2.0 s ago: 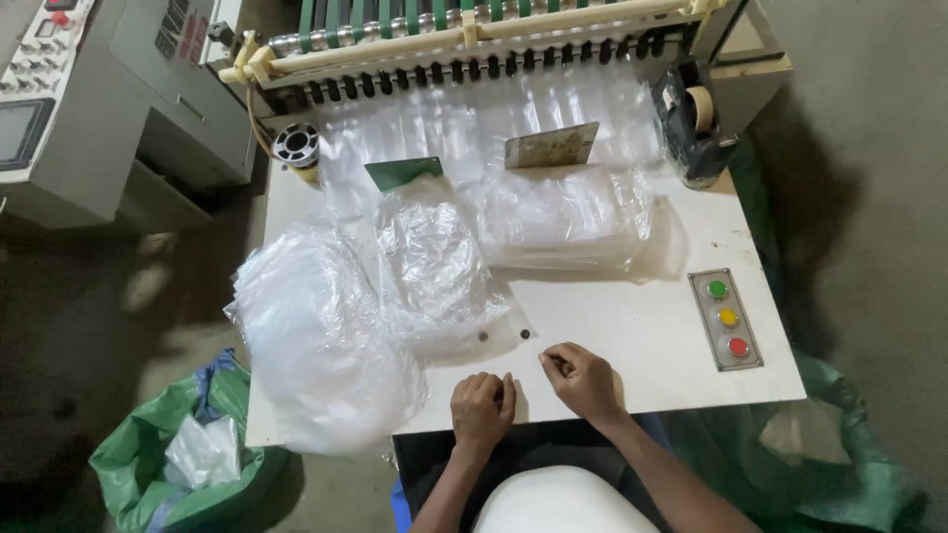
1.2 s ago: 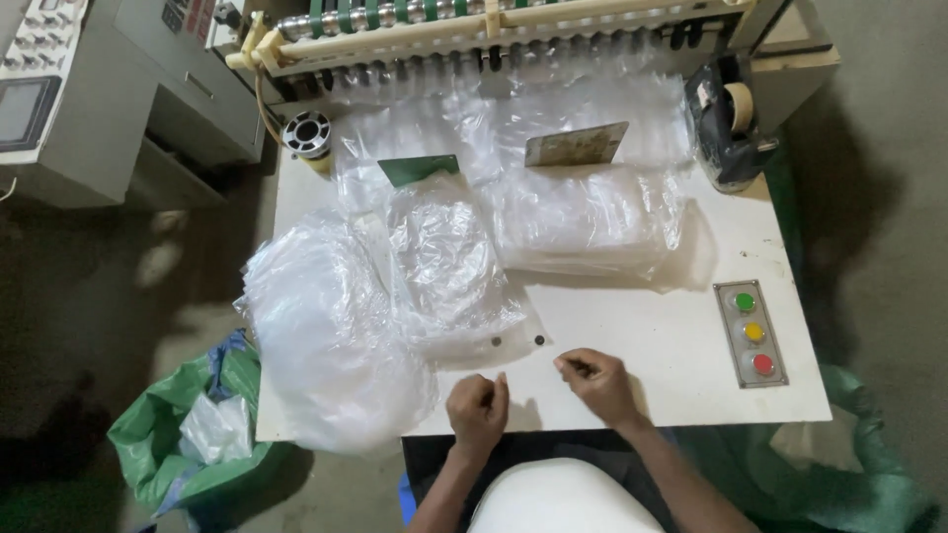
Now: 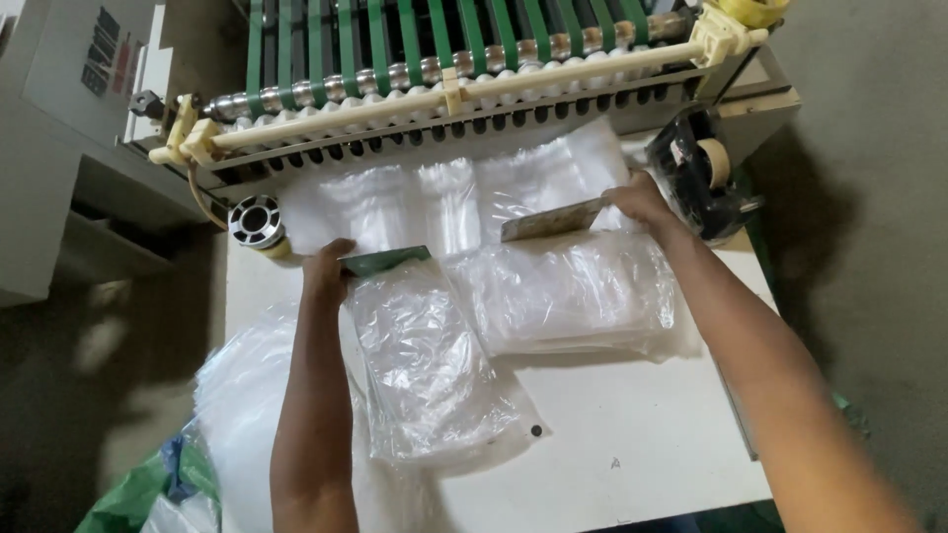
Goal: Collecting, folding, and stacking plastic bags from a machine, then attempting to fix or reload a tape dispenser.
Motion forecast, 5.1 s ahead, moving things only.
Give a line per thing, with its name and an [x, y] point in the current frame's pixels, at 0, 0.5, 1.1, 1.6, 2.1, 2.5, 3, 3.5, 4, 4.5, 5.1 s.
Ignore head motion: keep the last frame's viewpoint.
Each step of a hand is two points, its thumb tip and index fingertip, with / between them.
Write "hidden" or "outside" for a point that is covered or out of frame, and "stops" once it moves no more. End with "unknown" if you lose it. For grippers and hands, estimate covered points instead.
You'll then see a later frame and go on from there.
stack of clear plastic bags: [370, 210] [211, 344] [534, 477] [554, 507] [556, 516] [554, 525] outside [612, 476] [589, 532] outside outside
stack of clear plastic bags: [551, 175] [725, 313] [710, 387] stops
clear plastic wrapper bag: hidden hidden hidden hidden hidden hidden [326, 512] [430, 518] [546, 471] [570, 471] [570, 507]
left hand: [355, 240]/[342, 249] [211, 357]/[199, 386] [505, 466]/[498, 428] [500, 509]/[514, 489] [513, 442]/[491, 410] [538, 490]/[525, 462] [331, 529]/outside [460, 513]/[485, 506] [528, 509]/[505, 459] [526, 481]/[520, 474] [537, 486]/[539, 483]
right hand: [598, 202]/[608, 190] [725, 356]/[717, 332] [556, 439]/[559, 425] [601, 511]/[585, 494] outside/[534, 488] outside/[584, 474] [580, 512]/[574, 490] [637, 453]/[642, 452] outside/[586, 524] [620, 507]/[625, 502] outside/[605, 487]

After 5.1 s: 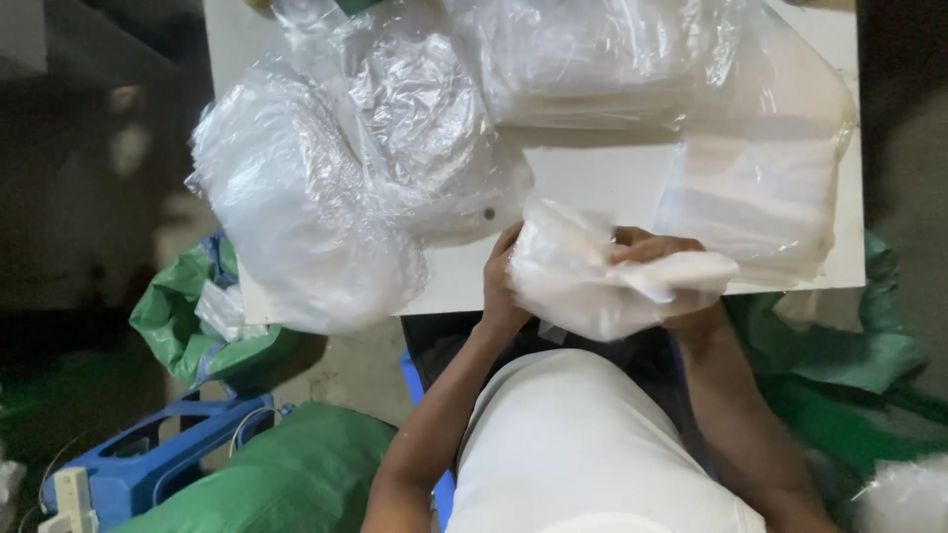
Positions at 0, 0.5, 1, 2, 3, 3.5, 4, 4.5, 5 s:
stack of clear plastic bags: [607, 278] [620, 190] [567, 210] [524, 246] [488, 262] stops
stack of clear plastic bags: [763, 163] [763, 163] [763, 163] [763, 163] [756, 225] [605, 394] [565, 401] [598, 217] [542, 283]
clear plastic wrapper bag: [570, 252] [578, 228] [578, 236] [549, 241] [427, 273] stops
left hand: [539, 253]/[542, 246] [649, 274]/[646, 248] [672, 355]/[686, 333] [504, 254]/[497, 216] [709, 308]/[678, 188] [544, 369]/[566, 380] [566, 368]/[591, 345] [511, 299]/[514, 279] [427, 267]/[407, 244]
right hand: [638, 317]/[611, 254] [644, 229]/[657, 229] [613, 201]/[602, 186] [516, 268]/[531, 201] [760, 359]/[770, 286] [630, 407]/[540, 362] [645, 402]/[563, 355] [630, 241]/[640, 203] [558, 305]/[546, 265]

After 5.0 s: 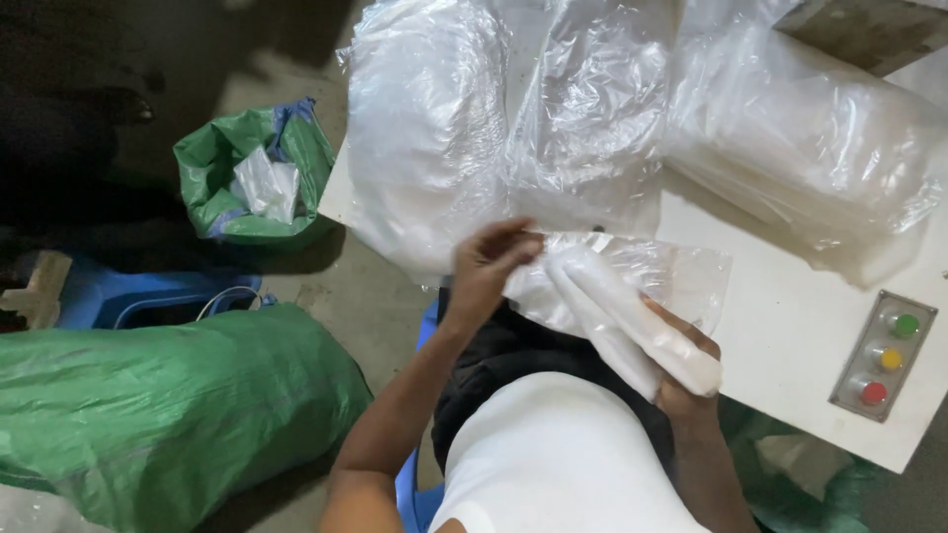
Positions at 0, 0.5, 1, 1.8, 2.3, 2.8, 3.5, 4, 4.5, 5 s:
stack of clear plastic bags: [630, 318] [663, 328] [785, 376] [734, 353] [716, 337] [740, 290] [684, 276] [712, 299] [693, 293] [831, 131]
clear plastic wrapper bag: hidden [465, 168] [653, 315] [634, 304] [643, 325] [701, 257] [717, 317] [733, 310] [698, 295] [841, 134]
left hand: [540, 250]/[530, 219] [483, 221]/[482, 237] [580, 230]/[647, 264] [579, 282]/[576, 290] [634, 298]/[620, 319] [685, 326]/[689, 333] [752, 380]/[774, 349] [685, 282]/[712, 240] [699, 282]/[716, 234] [541, 318]/[525, 309]
right hand: [641, 346]/[644, 304] [654, 340]/[664, 312] [778, 436]/[832, 370] [751, 363]/[770, 332] [766, 383]/[758, 363] [728, 328]/[755, 306] [868, 294]/[843, 273] [703, 265]/[730, 215] [730, 307]/[759, 312] [944, 149]/outside

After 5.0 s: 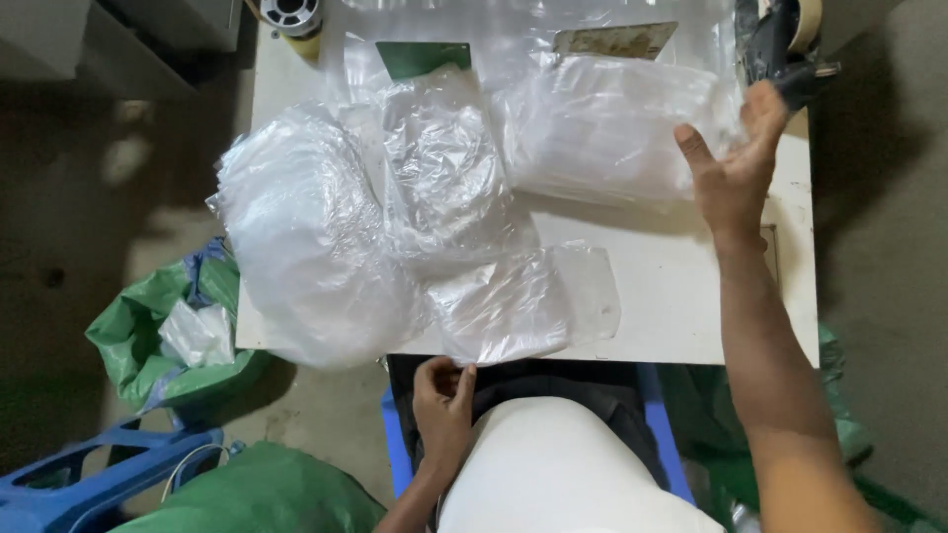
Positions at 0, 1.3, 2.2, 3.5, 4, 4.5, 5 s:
stack of clear plastic bags: [501, 308] [435, 163] [473, 175] stops
clear plastic wrapper bag: [521, 303] [445, 189] [475, 195] stops
left hand: [468, 367]/[452, 364] [466, 144]/[447, 99] [490, 164]/[464, 111] [545, 327]/[531, 342] [547, 327]/[531, 343] [490, 165]/[495, 148] outside/[495, 3]
right hand: [680, 125]/[759, 86] [549, 171]/[543, 139] [526, 142]/[555, 98] [795, 294]/[820, 301] [782, 296]/[824, 290] [775, 305]/[815, 286] [795, 298]/[838, 285]

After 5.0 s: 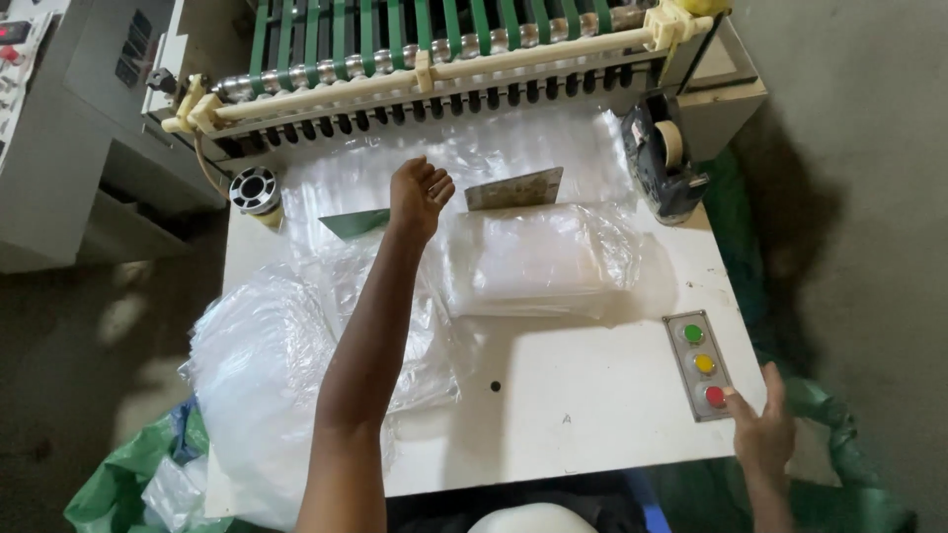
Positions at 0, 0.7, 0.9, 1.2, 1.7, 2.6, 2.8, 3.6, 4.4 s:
single clear plastic bag: hidden hidden [534, 157] [536, 151] [514, 149] [574, 449] [595, 446] [603, 401] hidden
left hand: [430, 161]/[411, 182] [488, 164]/[461, 181] [474, 176]/[465, 186] [465, 154]/[457, 158] [419, 134]/[405, 119] [517, 421]/[522, 461] [513, 432]/[552, 429] [526, 491]/[547, 486] unknown
right hand: [732, 387]/[771, 367] [738, 379]/[761, 372] [738, 378]/[762, 372] [738, 381]/[762, 371] [739, 383]/[761, 373] [655, 448]/[652, 449] [614, 494]/[636, 466] [655, 477]/[679, 477] unknown

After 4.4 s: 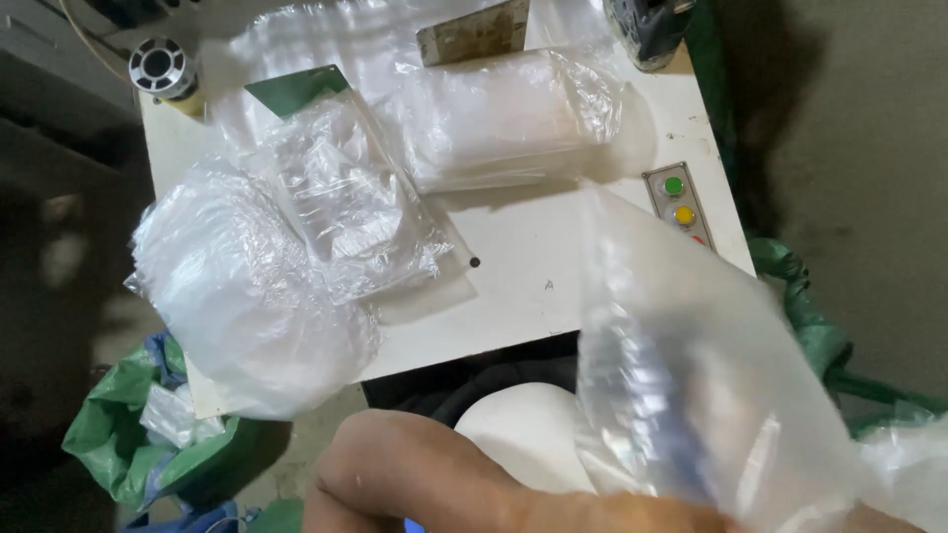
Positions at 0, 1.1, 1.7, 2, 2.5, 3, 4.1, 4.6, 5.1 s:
single clear plastic bag: hidden [698, 398] [552, 295] [509, 288] [516, 278] [496, 281] [492, 314] [596, 392] [541, 359]

